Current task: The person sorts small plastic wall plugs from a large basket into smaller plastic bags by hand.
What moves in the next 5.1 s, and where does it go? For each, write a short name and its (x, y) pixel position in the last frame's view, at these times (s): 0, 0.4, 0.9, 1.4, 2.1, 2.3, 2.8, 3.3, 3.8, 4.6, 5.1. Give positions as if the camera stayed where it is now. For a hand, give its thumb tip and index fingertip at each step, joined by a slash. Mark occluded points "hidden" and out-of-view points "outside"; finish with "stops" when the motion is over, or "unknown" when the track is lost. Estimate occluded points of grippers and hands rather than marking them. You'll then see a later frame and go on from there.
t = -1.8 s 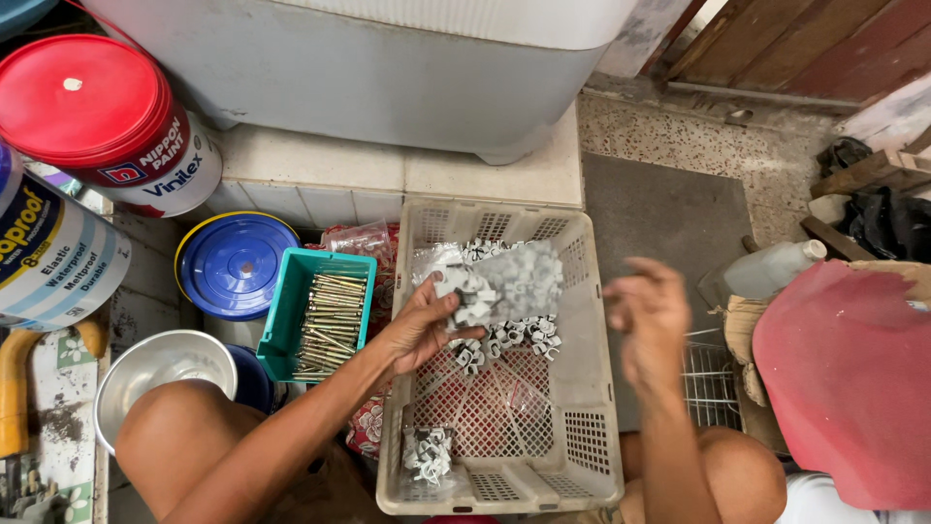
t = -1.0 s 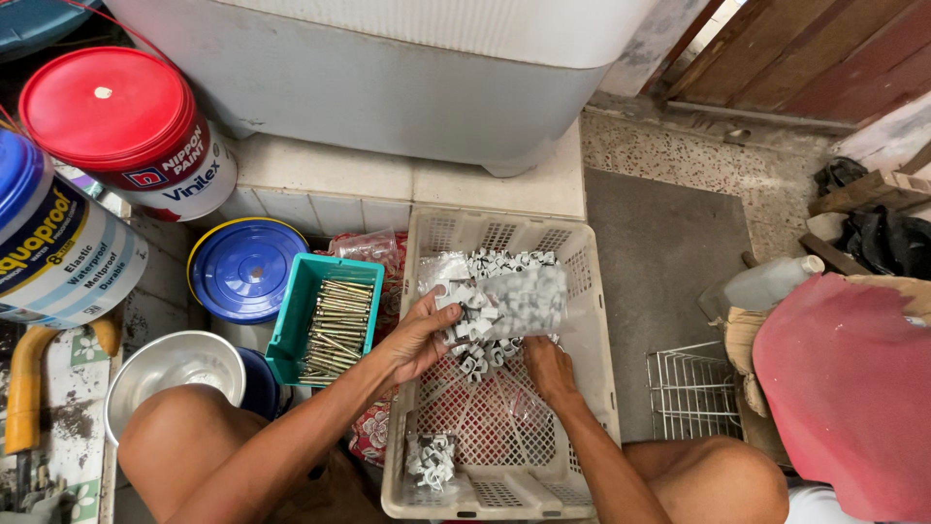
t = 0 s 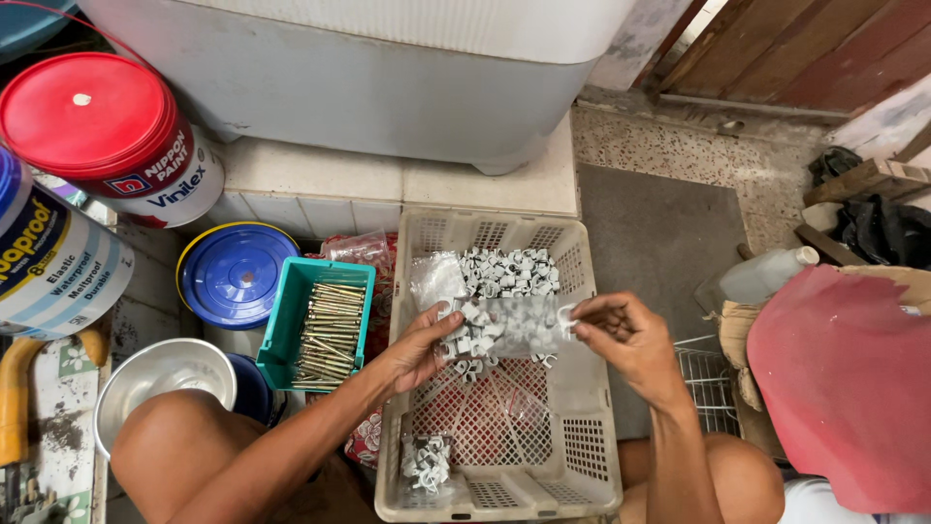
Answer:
clear plastic bag of white clips: (495, 326) (493, 345) (492, 349) (492, 355) (490, 343) (490, 351) (489, 343) (491, 343) (490, 344) (491, 352) (486, 344)
small white plastic clip: (566, 319) (548, 346) hidden hidden hidden hidden hidden hidden hidden hidden hidden
left hand: (464, 312)/(461, 312) (466, 324)/(470, 326) (468, 324)/(469, 325) (478, 332)/(479, 334) (467, 326)/(474, 323) (475, 332)/(484, 329) (468, 327)/(480, 324) (467, 330)/(476, 328) (467, 328)/(477, 328) (467, 335)/(478, 332) (464, 323)/(474, 324)
right hand: (575, 330)/(583, 308) (560, 355)/(549, 347) (573, 369)/(528, 355) (558, 379)/(511, 344) (556, 371)/(509, 332) (556, 374)/(505, 343) (549, 358)/(512, 335) (545, 361)/(510, 337) (541, 357)/(511, 338) (548, 372)/(511, 353) (560, 358)/(529, 339)

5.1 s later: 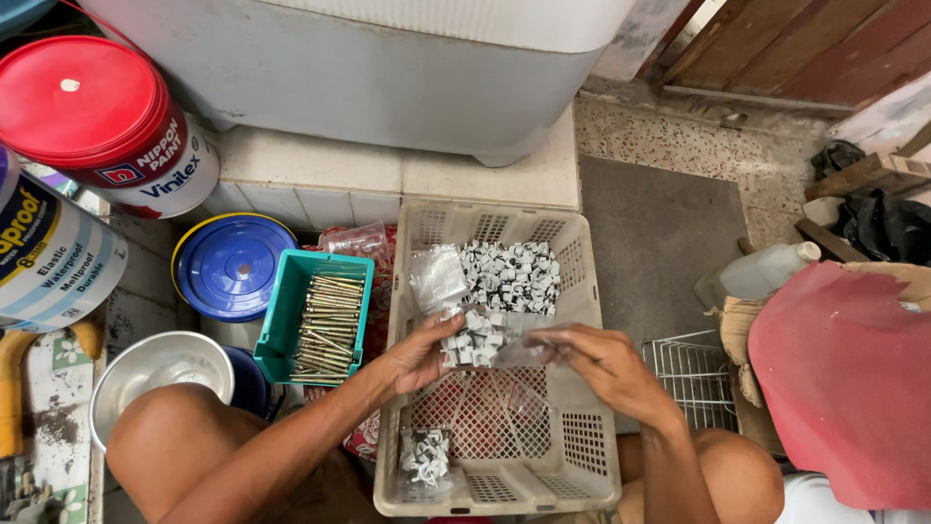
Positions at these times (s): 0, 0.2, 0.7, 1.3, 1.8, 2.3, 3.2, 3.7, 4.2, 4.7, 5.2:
clear plastic bag of white clips: (486, 339) (488, 328) (481, 292) (485, 306) (476, 293) (488, 314) (489, 335) (484, 343) (496, 350) (498, 353) (520, 338)
small white plastic clip: hidden hidden hidden hidden (527, 301) (557, 305) (516, 324) hidden hidden hidden hidden
left hand: (464, 317)/(474, 318) (457, 307)/(471, 308) (444, 290)/(447, 284) (448, 305)/(450, 290) (440, 293)/(444, 296) (457, 309)/(459, 303) (471, 331)/(468, 319) (469, 334)/(467, 321) (472, 352)/(491, 320) (485, 388)/(496, 338) (509, 395)/(515, 343)
right hand: (561, 354)/(530, 334) (607, 321)/(586, 310) (528, 326)/(523, 315) (511, 336)/(512, 327) (528, 304)/(524, 302) (571, 311)/(569, 299) (519, 340)/(520, 329) (504, 349)/(492, 343) (526, 341)/(507, 327) (522, 343)/(501, 334) (539, 356)/(539, 330)

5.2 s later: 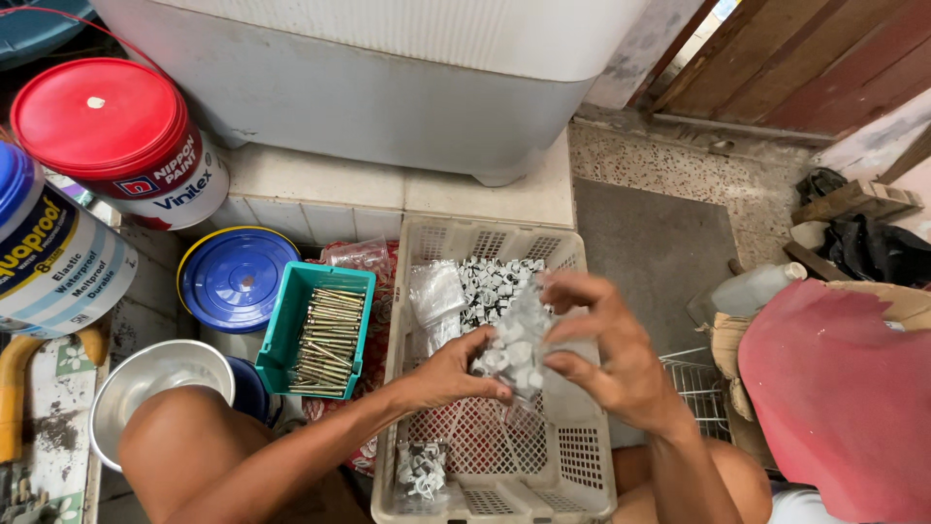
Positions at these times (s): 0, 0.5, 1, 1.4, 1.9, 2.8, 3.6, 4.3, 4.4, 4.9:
clear plastic bag of white clips: (516, 346) (508, 339) (517, 321) (501, 342) (489, 364) (461, 469) stops
clear plastic bag: hidden hidden hidden hidden hidden (437, 296) (437, 296) (462, 293) (472, 295) (483, 328)
left hand: (506, 403)/(512, 353) (508, 380)/(506, 320) (495, 330)/(504, 325) (485, 330)/(501, 338) (480, 371)/(472, 369) (445, 510)/(430, 508) (460, 377)/(435, 344) (458, 266)/(463, 262) (471, 269)/(469, 266) (479, 277)/(475, 273)
right hand: (535, 359)/(535, 335) (517, 339)/(519, 326) (499, 331)/(515, 309) (500, 358)/(519, 327) (503, 366)/(504, 368) (478, 518)/(496, 516) (505, 450)/(517, 438) (529, 331)/(528, 305) (528, 318)/(535, 275) (511, 313)/(510, 306)

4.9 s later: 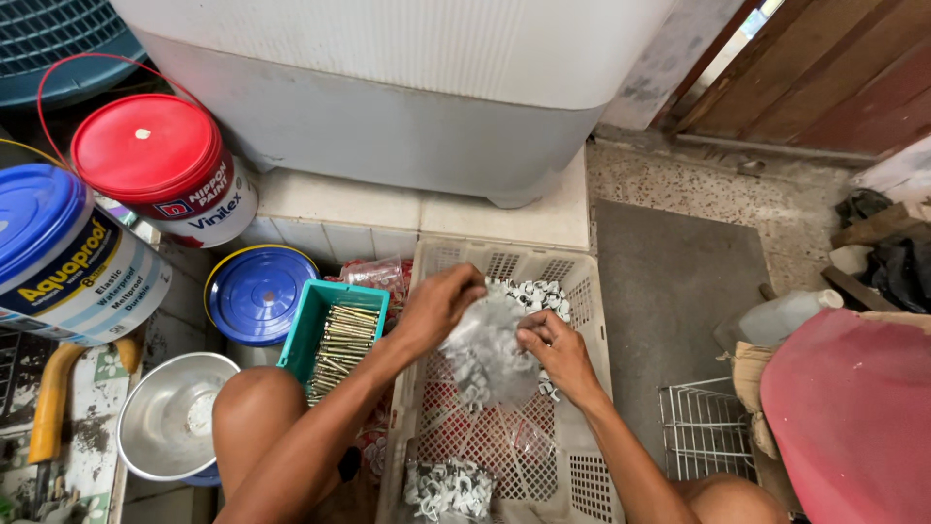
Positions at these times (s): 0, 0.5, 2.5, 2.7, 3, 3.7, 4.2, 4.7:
clear plastic bag: (489, 346) (451, 303) (485, 319) (508, 323) (505, 322) (497, 355) (502, 337) (504, 297)
left hand: (485, 296)/(481, 292) (437, 247)/(436, 245) (496, 310)/(491, 307) (504, 327)/(495, 318) (501, 329)/(494, 318) (494, 350)/(492, 343) (468, 322)/(515, 306) (460, 292)/(457, 298)
right hand: (518, 333)/(518, 325) (466, 310)/(475, 311) unknown

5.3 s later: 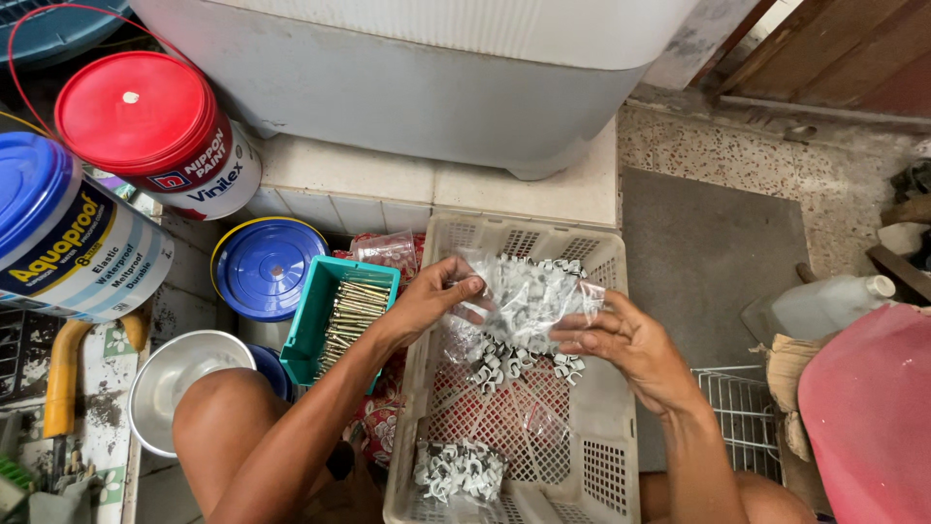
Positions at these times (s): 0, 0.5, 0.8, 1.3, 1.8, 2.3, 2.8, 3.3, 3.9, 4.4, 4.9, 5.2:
clear plastic bag: (531, 295) (522, 295) (513, 371) (509, 350) (461, 281) (473, 273) (482, 278) (485, 284) (490, 302) (491, 306) stops
small white plastic clip: hidden hidden hidden hidden hidden hidden hidden (530, 318) (527, 317) (528, 319) (536, 309) (559, 306)
left hand: (482, 282)/(480, 289) (481, 315)/(478, 254) (503, 406)/(535, 312) (511, 378)/(530, 337) (483, 289)/(471, 247) (489, 289)/(475, 247) (499, 300)/(486, 257) (499, 305)/(487, 263) (504, 315)/(499, 276) (505, 316)/(502, 281) (505, 318)/(502, 282) (505, 327)/(505, 290)
right hand: (584, 338)/(584, 296) (570, 349)/(567, 340) (539, 396)/(507, 348) (597, 319)/(595, 301) (519, 365)/(509, 340) (520, 368)/(510, 346) (515, 351)/(516, 344) (533, 321)/(531, 315) (537, 317)/(533, 311) (536, 317)/(535, 313) (537, 316)/(546, 300) (556, 307)/(566, 297)

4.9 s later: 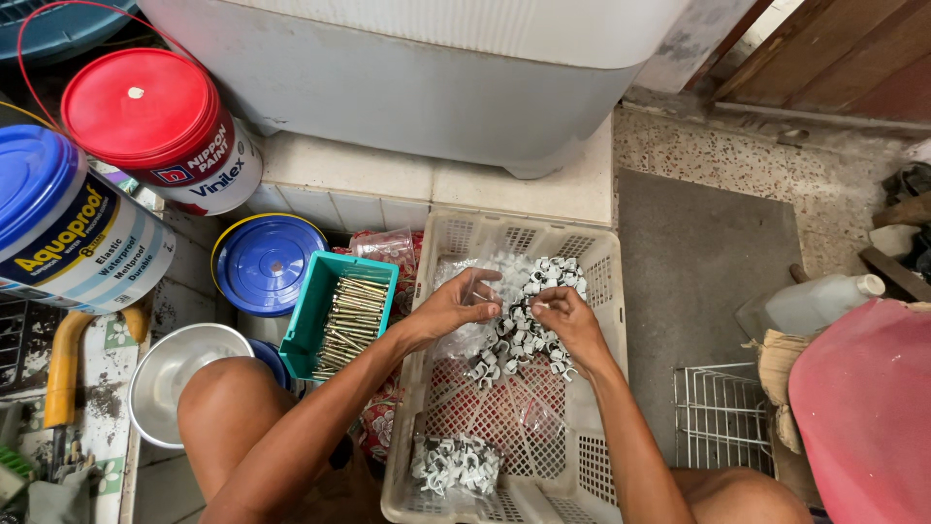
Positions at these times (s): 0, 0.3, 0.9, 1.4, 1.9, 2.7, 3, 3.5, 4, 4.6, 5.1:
clear plastic bag: (487, 298) (491, 302) (504, 337) (499, 354) (549, 290) (526, 287) (531, 294) (534, 284) (525, 273) (514, 281) (492, 275)
small white plastic clip: (532, 303) (554, 299) (569, 275) (549, 312) hidden hidden hidden hidden (482, 267) (482, 268) (478, 257)
left hand: (501, 309)/(499, 275) (502, 318)/(502, 283) (516, 353)/(528, 327) (509, 315)/(535, 327) (489, 297)/(504, 279) (474, 272)/(480, 267) (479, 279)/(482, 270) (480, 281)/(476, 266) (469, 255)/(466, 254) (470, 261)/(469, 255) (467, 249)/(461, 244)
right hand: (533, 309)/(542, 294) (552, 300)/(562, 290) (572, 283)/(590, 258) (546, 330)/(558, 262) (629, 276)/(673, 246) (601, 299)/(611, 273) (609, 293)/(628, 269) (612, 291)/(632, 269) (594, 296)/(613, 291) (570, 308)/(554, 292) (534, 325)/(534, 283)

